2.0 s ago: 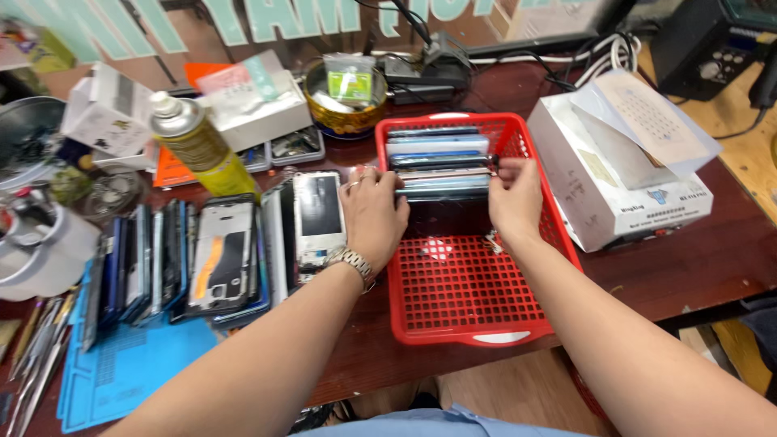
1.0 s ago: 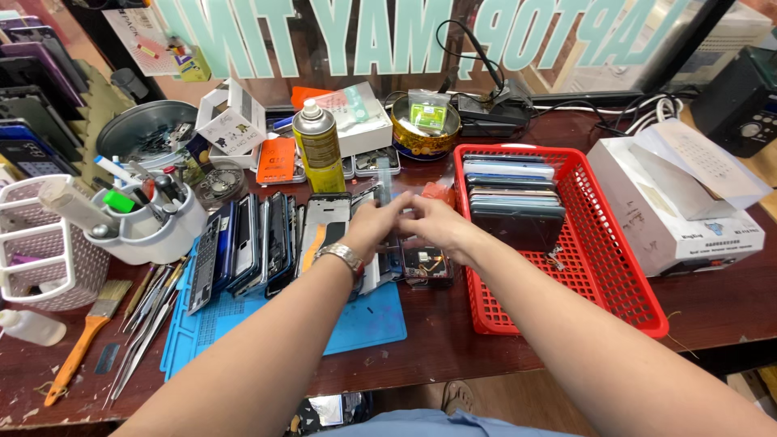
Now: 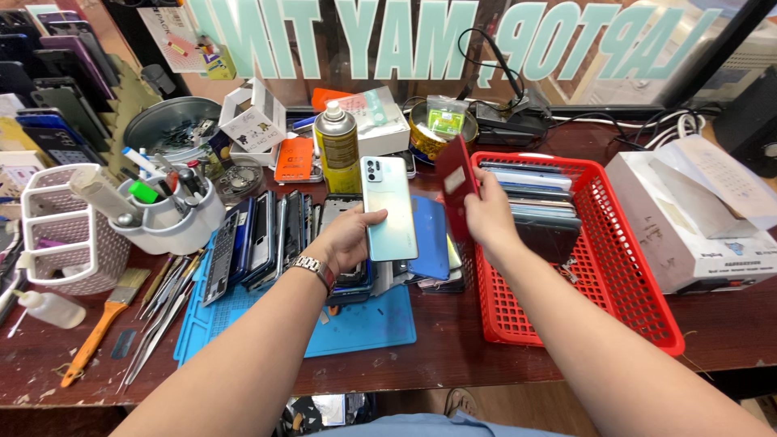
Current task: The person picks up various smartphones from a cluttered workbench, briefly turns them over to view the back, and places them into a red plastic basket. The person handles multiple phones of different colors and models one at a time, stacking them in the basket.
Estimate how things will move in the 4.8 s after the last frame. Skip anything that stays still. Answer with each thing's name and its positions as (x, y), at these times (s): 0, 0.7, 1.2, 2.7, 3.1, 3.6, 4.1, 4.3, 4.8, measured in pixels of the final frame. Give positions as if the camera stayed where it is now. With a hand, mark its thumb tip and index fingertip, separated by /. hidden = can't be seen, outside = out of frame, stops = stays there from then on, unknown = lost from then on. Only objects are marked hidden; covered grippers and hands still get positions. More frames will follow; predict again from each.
dark red phone back cover with sticker: (458, 186) (435, 195) (423, 209) (544, 237) (528, 237) stops
blue phone back cover: (429, 237) (429, 237) (429, 237) (429, 237) (456, 234) (430, 227) (453, 178) (445, 181) (484, 179)
left hand: (385, 210)/(393, 204) (413, 197)/(419, 196) (418, 211)/(427, 202) (518, 237)/(516, 192) (450, 202)/(434, 177) (416, 239)/(412, 226) (442, 191)/(448, 180) (456, 168)/(457, 166) (485, 164)/(493, 170)
right hand: (470, 197)/(470, 170) (460, 205)/(452, 181) (463, 184)/(469, 167) (576, 226)/(596, 214) (500, 191)/(486, 187) (457, 239)/(449, 232) (478, 196)/(461, 180) (463, 206)/(450, 188) (499, 187)/(487, 178)

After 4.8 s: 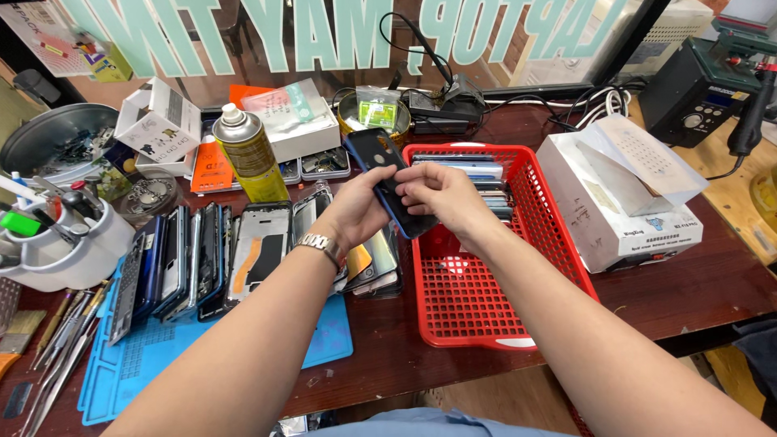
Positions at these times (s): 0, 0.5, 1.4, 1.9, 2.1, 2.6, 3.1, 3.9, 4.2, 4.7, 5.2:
blue phone back cover: (390, 180) (405, 179) (446, 172) (487, 221) (481, 231) (479, 232) (447, 257) stops
pale back cover in labelled white sleeve: hidden hidden hidden hidden hidden hidden hidden (318, 223) (321, 209) (420, 165) (409, 201)
left hand: (393, 162)/(402, 168) (432, 156)/(380, 138) (394, 132)/(421, 140) (447, 210)/(446, 208) (440, 227)/(442, 223) (437, 223)/(436, 204) (294, 222)/(291, 215) (273, 232)/(275, 234) (295, 207)/(306, 202) (295, 189)/(308, 183) (306, 189)/(316, 183)
right hand: (409, 186)/(397, 177) (415, 175)/(406, 174) (472, 210)/(476, 200) (526, 221)/(525, 218) (510, 226)/(512, 222) (514, 214)/(534, 180) (347, 226)/(341, 221) (340, 227)/(335, 219) (332, 218)/(337, 208) (432, 178)/(423, 173) (420, 201)/(421, 175)

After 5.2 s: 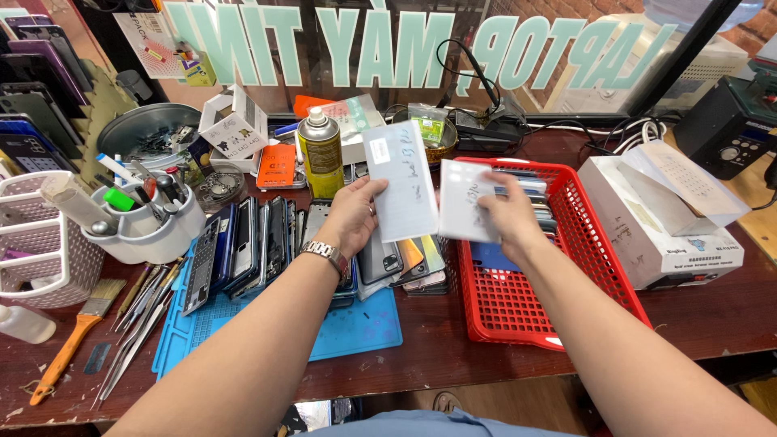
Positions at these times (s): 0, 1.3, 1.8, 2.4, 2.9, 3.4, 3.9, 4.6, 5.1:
pale back cover in labelled white sleeve: (471, 202) (484, 168) (482, 141) (484, 156) (472, 138) (485, 147) (448, 175) (443, 175) (466, 164)
dark back cover in labelled white sleeve: (401, 181) (444, 226) (440, 215) (430, 215) (429, 209) (395, 210) (437, 228) (420, 222) (439, 241)
left hand: (382, 182)/(388, 178) (457, 220)/(454, 224) (431, 198)/(441, 200) (418, 221)/(424, 220) (416, 209)/(424, 210) (385, 193)/(370, 161) (424, 169)/(430, 174) (400, 160)/(402, 162) (436, 188)/(435, 193)
right hand: (483, 201)/(484, 179) (484, 171)/(477, 174) (499, 154)/(481, 155) (496, 140)/(488, 146) (482, 135)/(478, 146) (501, 150)/(512, 124) (461, 175)/(459, 159) (487, 165)/(479, 167) (473, 157)/(471, 153)

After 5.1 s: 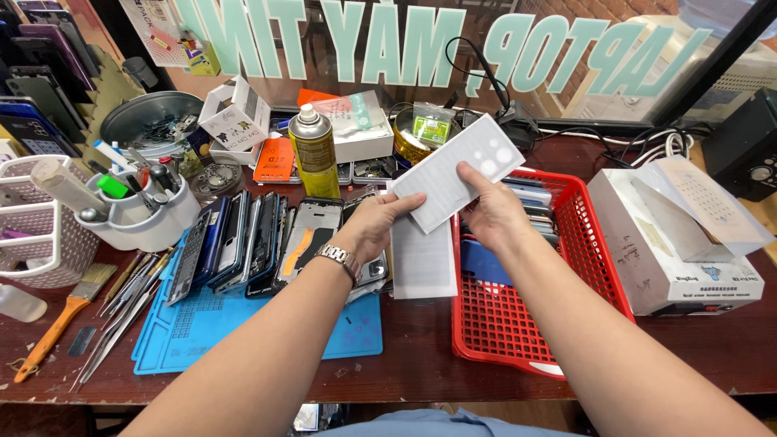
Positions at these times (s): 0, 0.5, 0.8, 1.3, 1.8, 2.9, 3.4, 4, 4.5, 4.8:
pale back cover in labelled white sleeve: (455, 174) (421, 201) (431, 201) (435, 203) (422, 236) (595, 229) (580, 220) (577, 226) stops
dark back cover in labelled white sleeve: (422, 252) (427, 256) (428, 267) (424, 267) (425, 245) (597, 236) (582, 225) hidden hidden hidden
grey Realme phone back cover: (371, 267) (371, 267) (371, 267) (371, 267) (371, 267) (371, 267) (371, 267) (371, 267) (356, 243) (367, 211)
left hand: (421, 197)/(423, 201) (389, 168)/(418, 197) (417, 195)/(419, 196) (428, 200)/(429, 201) (416, 202)/(385, 176) (585, 220)/(586, 219) (574, 227)/(575, 209) (430, 198)/(430, 194) (359, 233)/(364, 243) (352, 224)/(346, 214)
right hand: (463, 166)/(464, 161) (431, 209)/(416, 193) (466, 178)/(465, 173) (463, 169)/(456, 164) (433, 199)/(431, 201) (603, 228)/(615, 202) (587, 216)/(596, 180) (451, 206)/(444, 203) (376, 250)/(382, 246) (396, 220)/(400, 214)

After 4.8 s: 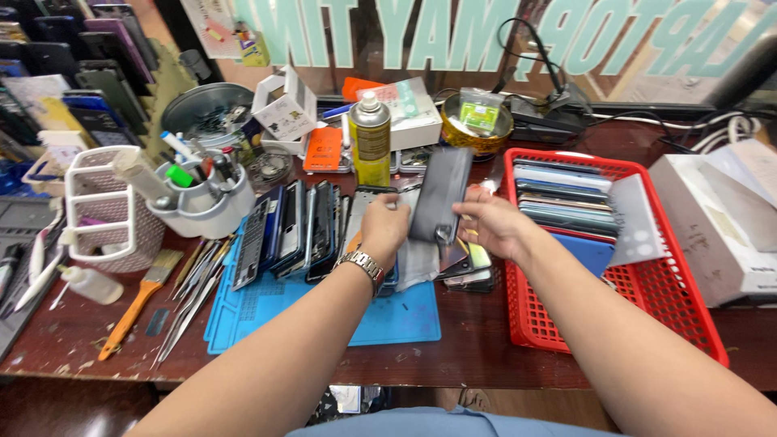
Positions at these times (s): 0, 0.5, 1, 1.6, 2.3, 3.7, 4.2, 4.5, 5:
grey Realme phone back cover: (441, 195) (493, 180) (562, 205) (615, 232) (591, 240) (587, 253) stops
mint back cover in translucent sleeve: (416, 255) (416, 255) (416, 255) (416, 255) (416, 255) (412, 233) (418, 237) (418, 238) (458, 225)
left hand: (406, 210)/(397, 201) (443, 179)/(448, 182) (500, 181)/(498, 179) (557, 200)/(554, 203) (542, 224)/(545, 212) (420, 232)/(418, 245) (444, 224)/(423, 223) (437, 227)/(425, 222) (460, 197)/(459, 204)
right hand: (453, 206)/(456, 201) (533, 167)/(529, 173) (636, 197)/(626, 198) (676, 234)/(667, 228) (618, 248)/(629, 240) (430, 236)/(425, 234) (431, 241)/(425, 237) (463, 243)/(460, 237) (472, 205)/(460, 209)

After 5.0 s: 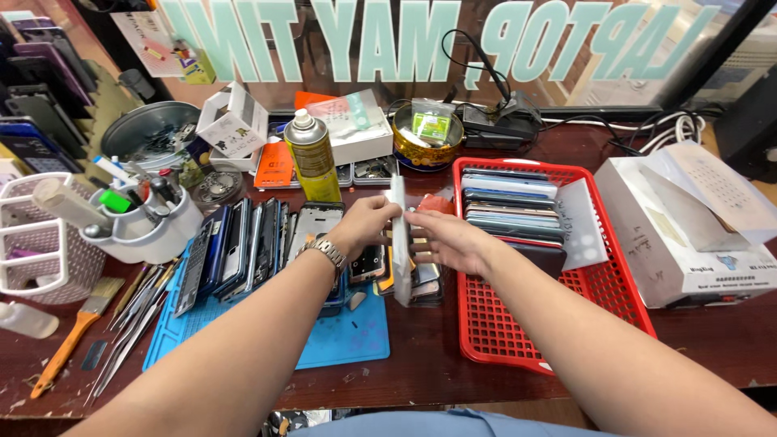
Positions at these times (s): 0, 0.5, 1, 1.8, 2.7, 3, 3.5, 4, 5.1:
mint back cover in translucent sleeve: (399, 237) (389, 227) (409, 267) (480, 237) (542, 265) (536, 264) (525, 276) stops
black phone back cover: (368, 261) (368, 261) (368, 261) (368, 261) (368, 261) (368, 261) (368, 233) (358, 221) (537, 248)
left hand: (401, 208)/(401, 216) (393, 177)/(415, 185) (393, 168)/(464, 218) (437, 169)/(451, 175) (503, 258)/(514, 248) (511, 245)/(508, 237) (388, 253)/(368, 244) (379, 249)/(372, 248) (486, 253)/(486, 232)
right hand: (409, 217)/(402, 221) (408, 217)/(416, 181) (471, 136)/(427, 169) (519, 269)/(501, 248) (562, 272)/(575, 247) (568, 245)/(580, 221) (416, 230)/(411, 219) (400, 257)/(399, 248) (583, 247)/(589, 232)

